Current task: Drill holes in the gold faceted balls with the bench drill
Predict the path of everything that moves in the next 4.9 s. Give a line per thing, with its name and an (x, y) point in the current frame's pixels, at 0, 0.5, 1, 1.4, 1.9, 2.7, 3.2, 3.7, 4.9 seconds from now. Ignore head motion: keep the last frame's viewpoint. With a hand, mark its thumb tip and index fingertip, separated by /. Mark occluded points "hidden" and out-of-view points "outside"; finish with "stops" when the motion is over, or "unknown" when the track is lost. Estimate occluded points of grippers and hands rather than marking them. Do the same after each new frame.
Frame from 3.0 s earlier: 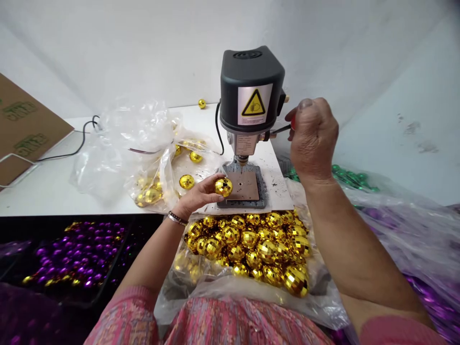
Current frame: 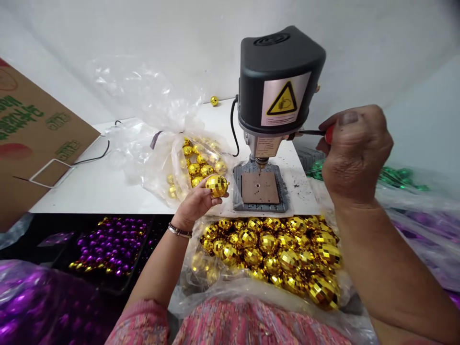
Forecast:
drill feed lever with red knob: (327, 133) (327, 118) (329, 119) (328, 123) (313, 147) (311, 158) (331, 112) (330, 123) (327, 132)
gold faceted ball: (217, 186) (246, 183) (253, 181) (258, 179) (259, 180) (259, 180) (297, 223) hidden hidden
gold faceted ball: (206, 198) (206, 198) (206, 198) (206, 198) (206, 198) (206, 198) (206, 198) (209, 196) (252, 194)
left hand: (213, 189)/(220, 175) (250, 185)/(245, 176) unknown
right hand: (354, 111)/(321, 132) (343, 74)/(334, 112) (337, 71)/(344, 110) (334, 89)/(340, 119) (324, 150)/(316, 162) (325, 157)/(307, 161) (353, 71)/(330, 106) (359, 87)/(334, 117) (357, 103)/(331, 130)

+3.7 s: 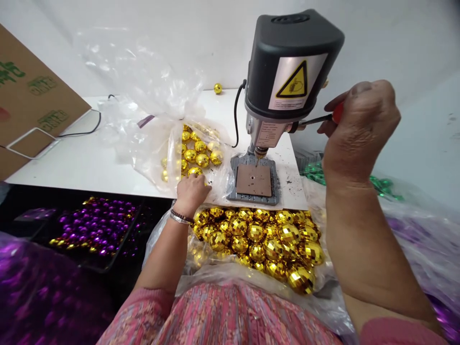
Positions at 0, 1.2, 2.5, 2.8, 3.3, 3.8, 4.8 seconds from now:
drill feed lever with red knob: (334, 115) (330, 123) (331, 127) (321, 128) (310, 142) (311, 148) (327, 126)
gold faceted ball: (203, 183) (248, 183) (253, 172) (256, 172) (256, 172) (255, 172) hidden
gold faceted ball: (202, 160) (202, 160) (202, 160) (202, 160) (202, 160) (202, 160) (210, 176)
left hand: (206, 185)/(202, 181) (244, 181)/(247, 178) (257, 178)/(250, 161) (259, 180)/(254, 162) (259, 181)/(255, 163) (259, 182)/(254, 164) (215, 182)/(211, 169)
right hand: (370, 77)/(339, 110) (366, 94)/(334, 123) (354, 102)/(334, 128) (333, 119)/(329, 137) (315, 153)/(305, 156) (325, 146)/(307, 152) (358, 103)/(335, 122)

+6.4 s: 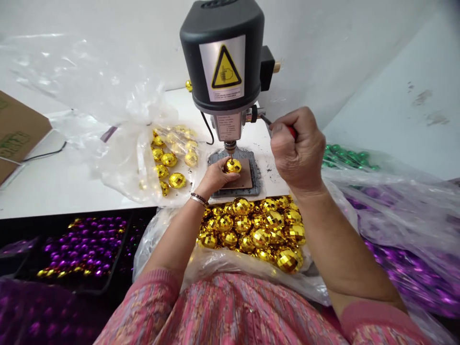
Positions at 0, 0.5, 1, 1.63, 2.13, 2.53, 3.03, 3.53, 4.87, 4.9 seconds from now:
drill feed lever with red knob: (270, 125) (265, 132) (275, 111) (275, 116) (274, 115) (275, 114) (274, 118) (268, 131) (276, 112) (275, 112)
gold faceted ball: (177, 180) (177, 180) (177, 180) (178, 181) (212, 175) (225, 165) (232, 167) (233, 167) hidden hidden
left hand: (238, 175)/(232, 158) (239, 176)/(235, 160) (237, 178)/(232, 162) (176, 176)/(170, 171) (215, 178)/(215, 168) (231, 168)/(225, 159) (237, 175)/(231, 156) (238, 175)/(232, 157) unknown
right hand: (277, 121)/(274, 134) (275, 142)/(265, 143) (296, 89)/(280, 113) (296, 90)/(280, 113) (300, 90)/(279, 113) (294, 89)/(280, 116) (286, 100)/(279, 122) (274, 138)/(269, 141) (295, 84)/(283, 109) (295, 85)/(283, 110)

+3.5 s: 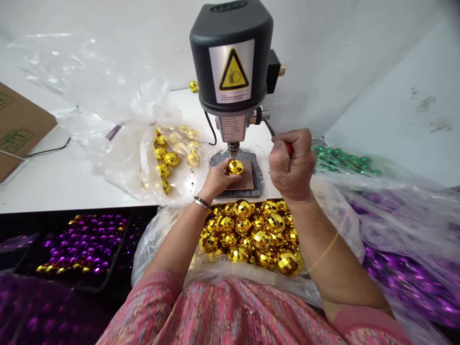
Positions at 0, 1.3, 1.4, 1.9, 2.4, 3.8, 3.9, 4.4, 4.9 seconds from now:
drill feed lever with red knob: (273, 133) (281, 114) (281, 114) (281, 116) (280, 113) (276, 121) (277, 120) (273, 121) (270, 131)
gold faceted ball: hidden (183, 152) (183, 152) (186, 172) (227, 170) (229, 164) (229, 163) (235, 167) (236, 168)
right hand: (278, 140)/(273, 143) (302, 87)/(289, 111) (302, 88)/(289, 113) (301, 90)/(285, 115) (302, 78)/(289, 114) (286, 109)/(283, 129) (286, 112)/(284, 129) (283, 121)/(276, 135) (276, 136)/(273, 149)

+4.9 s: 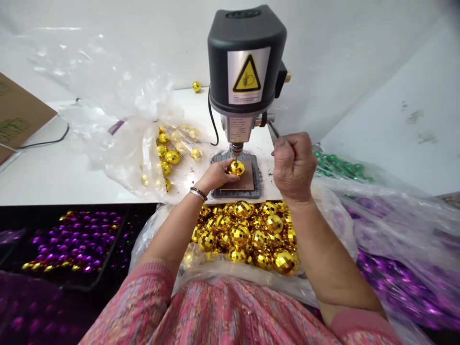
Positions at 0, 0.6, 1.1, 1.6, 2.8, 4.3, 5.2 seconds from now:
drill feed lever with red knob: (275, 133) (285, 117) (286, 117) (283, 121) (280, 93) (285, 105) (271, 143)
gold faceted ball: (195, 154) (195, 154) (195, 154) (198, 155) (225, 175) (236, 168) (236, 168)
left hand: (239, 178)/(237, 161) (238, 179)/(236, 162) (187, 165)/(191, 162) (206, 157)/(202, 156) (228, 176)/(225, 164) (241, 175)/(236, 160) (242, 175)/(239, 163)
right hand: (281, 138)/(276, 150) (300, 95)/(288, 121) (304, 89)/(290, 114) (302, 98)/(289, 121) (312, 26)/(292, 60) (291, 63)/(311, 89) (278, 152)/(273, 153)

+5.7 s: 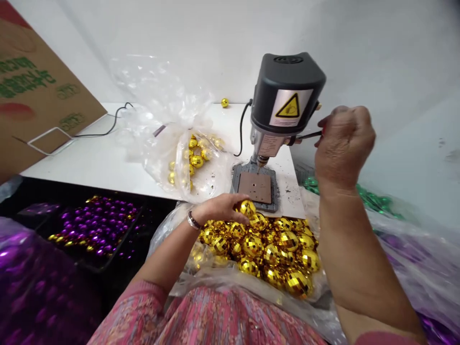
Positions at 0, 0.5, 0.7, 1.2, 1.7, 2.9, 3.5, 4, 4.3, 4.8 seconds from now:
drill feed lever with red knob: (319, 133) (318, 138) (316, 139) (316, 141) (318, 137) (307, 154) (314, 147) (320, 138) (320, 140) (322, 141)
gold faceted ball: (196, 161) (202, 158) (205, 157) (227, 184) (244, 179) (254, 180) (255, 180) (219, 236) hidden hidden
gold faceted ball: hidden hidden hidden (187, 170) (187, 170) (187, 170) (187, 170) (187, 170) (187, 170) (201, 167)
right hand: (344, 104)/(330, 125) (336, 120)/(323, 133) (337, 122)/(323, 135) (336, 123)/(320, 139) (335, 122)/(318, 138) (312, 160)/(305, 163) (337, 135)/(314, 148) (349, 115)/(327, 136) (346, 119)/(325, 137) (347, 119)/(327, 138)

